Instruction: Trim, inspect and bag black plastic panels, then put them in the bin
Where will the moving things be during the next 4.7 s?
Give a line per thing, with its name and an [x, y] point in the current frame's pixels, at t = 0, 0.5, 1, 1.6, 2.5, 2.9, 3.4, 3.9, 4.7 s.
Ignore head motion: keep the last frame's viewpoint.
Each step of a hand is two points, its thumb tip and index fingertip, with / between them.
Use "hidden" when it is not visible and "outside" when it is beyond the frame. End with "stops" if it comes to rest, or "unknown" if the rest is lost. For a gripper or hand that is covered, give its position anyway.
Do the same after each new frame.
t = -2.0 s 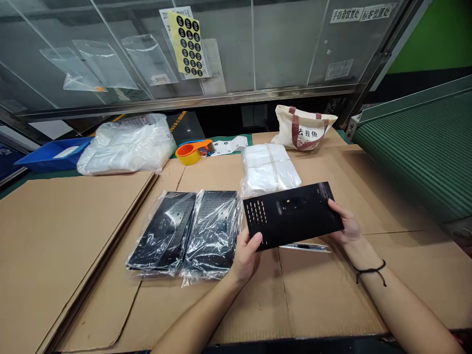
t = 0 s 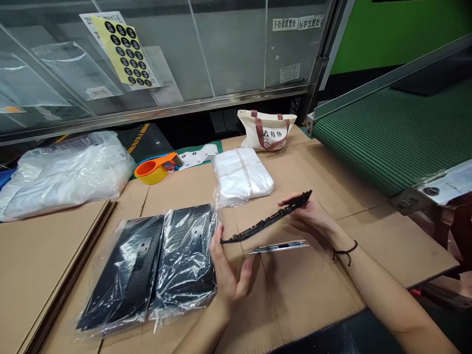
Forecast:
black perforated plastic panel: [267, 220] [269, 216] [269, 216] [275, 219] [279, 214] [298, 174] [298, 179] [298, 183] [277, 202]
right hand: [286, 210]/[283, 202] [294, 206]/[301, 182] [296, 209]/[305, 186] [299, 198]/[303, 180] [295, 208]/[294, 204] [313, 198]/[308, 198] [315, 198]/[309, 196] [314, 201]/[308, 199] [292, 221]/[298, 228]

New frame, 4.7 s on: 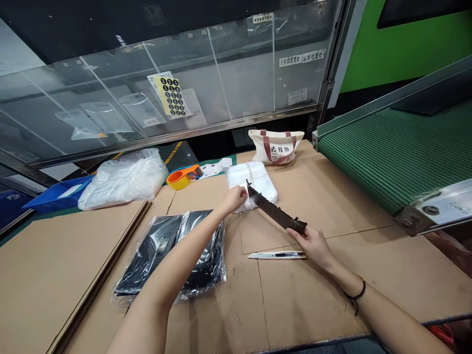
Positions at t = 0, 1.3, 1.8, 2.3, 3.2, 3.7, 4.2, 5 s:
black perforated plastic panel: [276, 211] [280, 263] [278, 260] [267, 273] [278, 267] [277, 260] [265, 258] [271, 233]
clear plastic bag: [248, 197] [236, 215] [235, 218] [230, 220] [236, 221] [241, 224] [238, 229] [268, 228]
left hand: [250, 194]/[247, 196] [243, 220]/[248, 221] [240, 220]/[236, 211] [232, 218]/[236, 218] [243, 223]/[240, 233] [252, 228]/[246, 236] [267, 240]/[256, 249] [284, 262]/[271, 270]
right hand: [288, 230]/[295, 239] [296, 288]/[294, 285] [291, 284]/[286, 277] [287, 300]/[281, 296] [285, 301]/[287, 299] [288, 287]/[286, 281] [280, 283]/[278, 277] [278, 272]/[281, 274]

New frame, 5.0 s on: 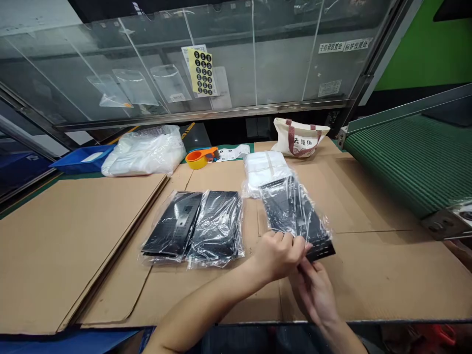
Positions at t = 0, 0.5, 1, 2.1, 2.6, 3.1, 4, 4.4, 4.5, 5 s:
black perforated plastic panel: [295, 216] [278, 215] [261, 213] [172, 222] [173, 226] [170, 223] stops
clear plastic bag: [294, 211] [314, 202] [263, 215] [171, 223] stops
black perforated plastic panel: hidden hidden hidden hidden hidden outside outside [463, 105] outside [293, 231]
left hand: [308, 243]/[293, 249] [314, 271]/[301, 246] [270, 260]/[257, 222] [141, 242]/[140, 254] [140, 243]/[142, 249] unknown

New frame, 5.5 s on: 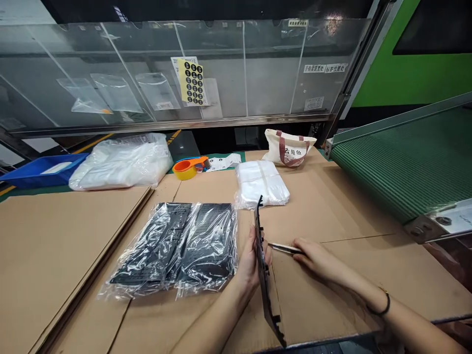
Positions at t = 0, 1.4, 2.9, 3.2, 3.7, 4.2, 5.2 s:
black perforated plastic panel: [266, 270] [260, 276] [257, 280] [258, 280] [259, 281] [278, 245] [285, 214]
silver utility knife: [288, 250] [289, 218] [288, 220] [290, 218] [290, 226] [291, 244] [292, 272]
left hand: [253, 224]/[262, 239] [267, 239]/[267, 246] [264, 236]/[265, 246] [263, 235]/[265, 247] [262, 235]/[265, 247] [254, 223]/[258, 220] [262, 228]/[248, 211]
right hand: [293, 252]/[294, 255] [302, 224]/[286, 213] [303, 228]/[287, 216] [303, 227]/[288, 215] [305, 234]/[287, 223] [301, 263]/[293, 258] [313, 201]/[302, 204]

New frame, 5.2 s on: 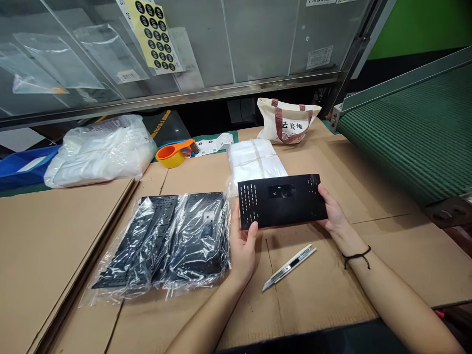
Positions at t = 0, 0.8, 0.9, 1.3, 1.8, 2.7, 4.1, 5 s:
black perforated plastic panel: [282, 202] [287, 204] [287, 204] [287, 204] [281, 202] [280, 204] [279, 206] [315, 166]
left hand: [255, 221]/[239, 201] [268, 230]/[239, 204] [268, 231]/[239, 204] [267, 229]/[239, 203] [256, 219]/[239, 201] [251, 221]/[229, 202] [264, 229]/[226, 206] [279, 239]/[283, 229]
right hand: [316, 184]/[303, 188] [325, 183]/[301, 186] [325, 183]/[303, 186] [327, 183]/[301, 185] [326, 188]/[300, 191] [305, 203]/[327, 179] [306, 196]/[310, 179] [330, 178]/[323, 177]

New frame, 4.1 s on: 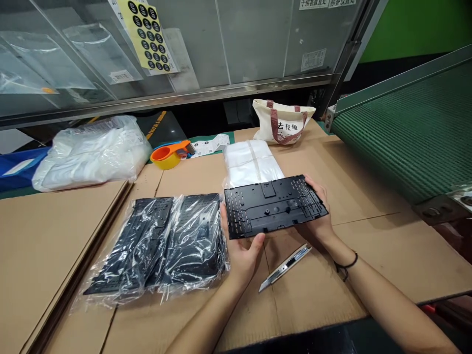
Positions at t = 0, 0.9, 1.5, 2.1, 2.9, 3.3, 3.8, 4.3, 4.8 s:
black perforated plastic panel: [274, 206] [310, 167] [299, 174] [299, 175] [282, 188] [297, 178] [293, 221] [290, 231] [279, 238]
clear plastic bag: hidden hidden [252, 174] [249, 174] [244, 170] [243, 175] [248, 186] [244, 193] [243, 205]
left hand: [260, 230]/[222, 207] [275, 239]/[279, 229] [245, 190]/[244, 190] [251, 180]/[248, 177] [245, 158]/[243, 161] [238, 173]/[235, 174] [250, 184]/[254, 193] [250, 190]/[251, 192] [266, 205]/[263, 190]
right hand: [302, 197]/[305, 179] [325, 178]/[318, 178] [307, 190]/[304, 192] [314, 192]/[307, 186] [297, 205]/[293, 204] [317, 194]/[308, 188] [321, 236]/[315, 229] [315, 248]/[312, 238] [290, 264]/[288, 250]

